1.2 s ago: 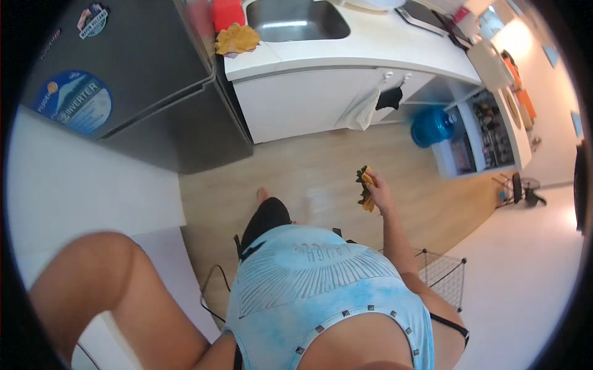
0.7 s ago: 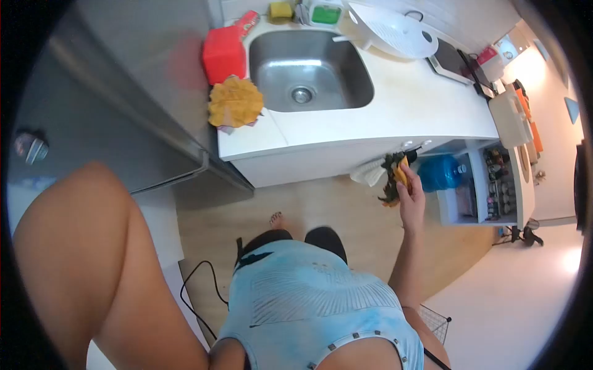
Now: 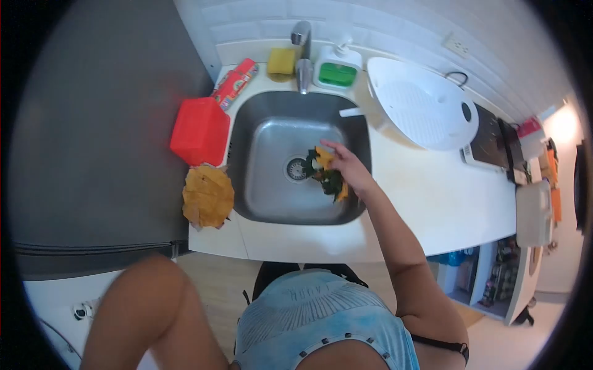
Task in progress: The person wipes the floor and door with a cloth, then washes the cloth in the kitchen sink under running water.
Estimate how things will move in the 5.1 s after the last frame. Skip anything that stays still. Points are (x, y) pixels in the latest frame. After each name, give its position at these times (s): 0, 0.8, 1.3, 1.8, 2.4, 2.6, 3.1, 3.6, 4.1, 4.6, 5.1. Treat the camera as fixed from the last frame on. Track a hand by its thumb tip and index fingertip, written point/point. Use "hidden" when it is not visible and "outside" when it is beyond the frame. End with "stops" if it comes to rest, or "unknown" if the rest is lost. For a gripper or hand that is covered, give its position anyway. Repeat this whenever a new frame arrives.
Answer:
yellow and dark green cloth: (326, 173) (289, 119) (285, 136) (280, 140) (289, 153) (282, 139) (281, 136) (275, 162) (275, 146) (274, 131) (281, 140)
right hand: (327, 164)/(321, 145) (286, 94)/(286, 98) (280, 127)/(283, 118) (267, 126)/(268, 128) (286, 131)/(296, 138) (280, 132)/(287, 133) (275, 120)/(273, 119) (273, 141)/(271, 142) (265, 147)/(270, 151) (274, 131)/(277, 129) (283, 119)/(283, 120)

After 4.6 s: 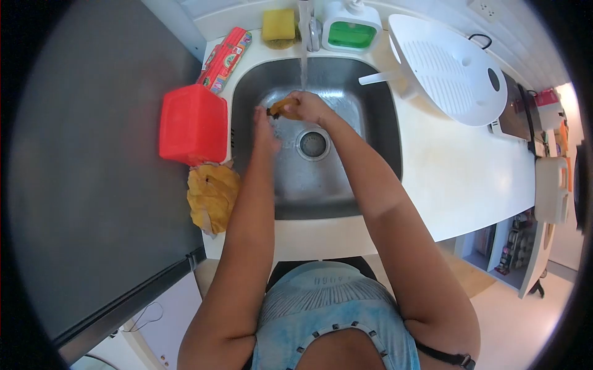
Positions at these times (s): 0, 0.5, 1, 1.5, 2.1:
yellow and dark green cloth: (282, 107) (291, 116) (302, 115) (290, 114) (305, 110)
left hand: (256, 104)/(263, 111) (282, 98)/(285, 101) (304, 97)/(298, 88) (295, 100)/(292, 103) (293, 86)/(292, 87)
right hand: (282, 108)/(285, 104) (291, 93)/(291, 93) (292, 95)/(291, 95) (312, 66)/(311, 62) (322, 85)/(301, 97)

